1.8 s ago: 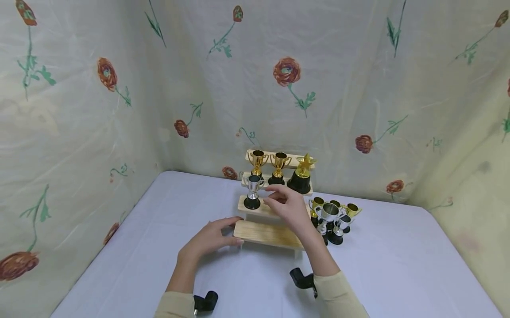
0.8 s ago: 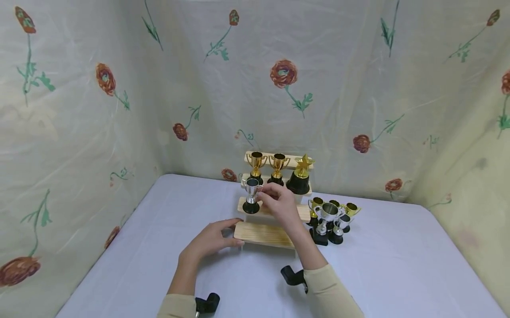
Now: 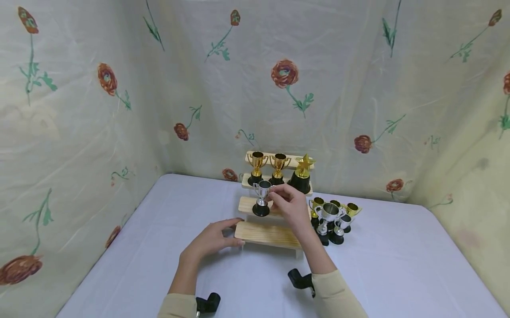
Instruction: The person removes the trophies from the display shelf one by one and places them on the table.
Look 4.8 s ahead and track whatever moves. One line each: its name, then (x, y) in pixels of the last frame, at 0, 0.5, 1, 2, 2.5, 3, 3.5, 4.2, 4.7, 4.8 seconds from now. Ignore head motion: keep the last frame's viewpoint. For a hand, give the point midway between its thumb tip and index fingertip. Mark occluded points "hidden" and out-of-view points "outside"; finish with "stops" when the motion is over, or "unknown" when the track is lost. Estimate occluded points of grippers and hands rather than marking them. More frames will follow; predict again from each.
small silver cup trophy: (262, 199) (269, 200) (278, 205) (292, 209) (301, 211) (314, 210) (328, 211) (340, 217) (353, 219) (355, 220)
right hand: (277, 191) (285, 192) (293, 197) (307, 200) (317, 203) (330, 203) (343, 204) (353, 210) (366, 213) (367, 213)

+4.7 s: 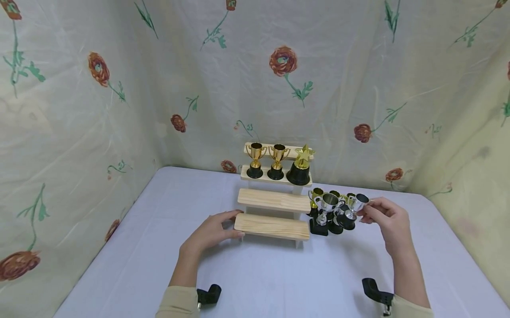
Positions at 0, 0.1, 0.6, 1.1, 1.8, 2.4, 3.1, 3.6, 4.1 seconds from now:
small silver cup trophy: (353, 210) (354, 211) (359, 215) (359, 221) (354, 223) stops

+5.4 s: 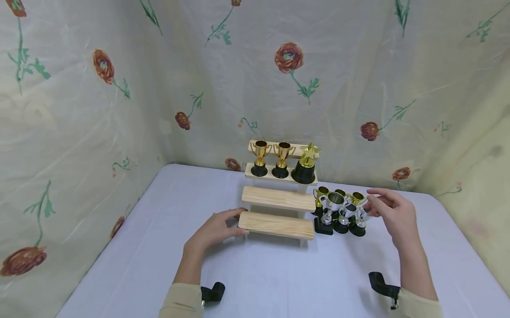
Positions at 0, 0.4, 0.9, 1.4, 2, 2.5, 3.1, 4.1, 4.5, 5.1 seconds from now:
right hand: (368, 192) (362, 187) (354, 181) (346, 176) (334, 170) (325, 165) (322, 155) (318, 156) (317, 156) (322, 159)

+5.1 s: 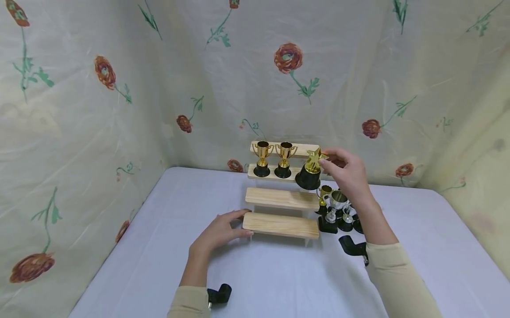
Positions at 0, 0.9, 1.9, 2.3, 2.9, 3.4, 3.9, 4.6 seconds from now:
gold star trophy: (311, 170) (313, 185) (317, 205) (323, 208) (331, 212) (334, 215) (336, 219) (334, 228)
right hand: (324, 158) (325, 171) (330, 189) (337, 193) (346, 197) (348, 201) (350, 205) (347, 214)

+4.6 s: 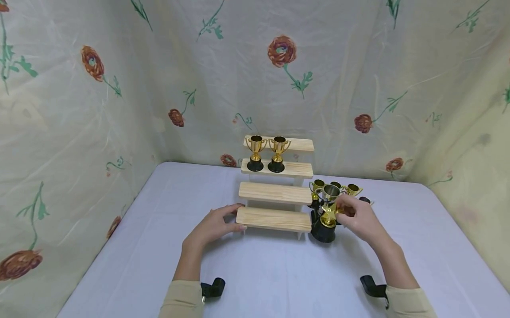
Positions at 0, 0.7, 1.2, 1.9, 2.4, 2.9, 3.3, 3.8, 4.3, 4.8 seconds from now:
right hand: (339, 208) (335, 213) (334, 214) (334, 215) (336, 214) (337, 207) (335, 202) (328, 196) (324, 188) (321, 177)

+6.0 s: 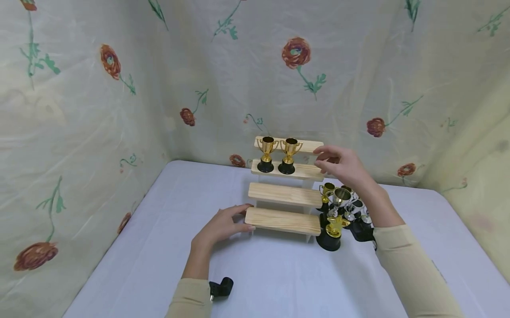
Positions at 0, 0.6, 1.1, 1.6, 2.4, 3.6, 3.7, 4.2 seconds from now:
small gold cup trophy: (288, 156) (288, 156) (288, 156) (288, 156) (289, 158) (296, 162) (297, 163) (303, 165)
right hand: (319, 158) (315, 150) (310, 147) (306, 147) (304, 149) (312, 152) (313, 153) (319, 156)

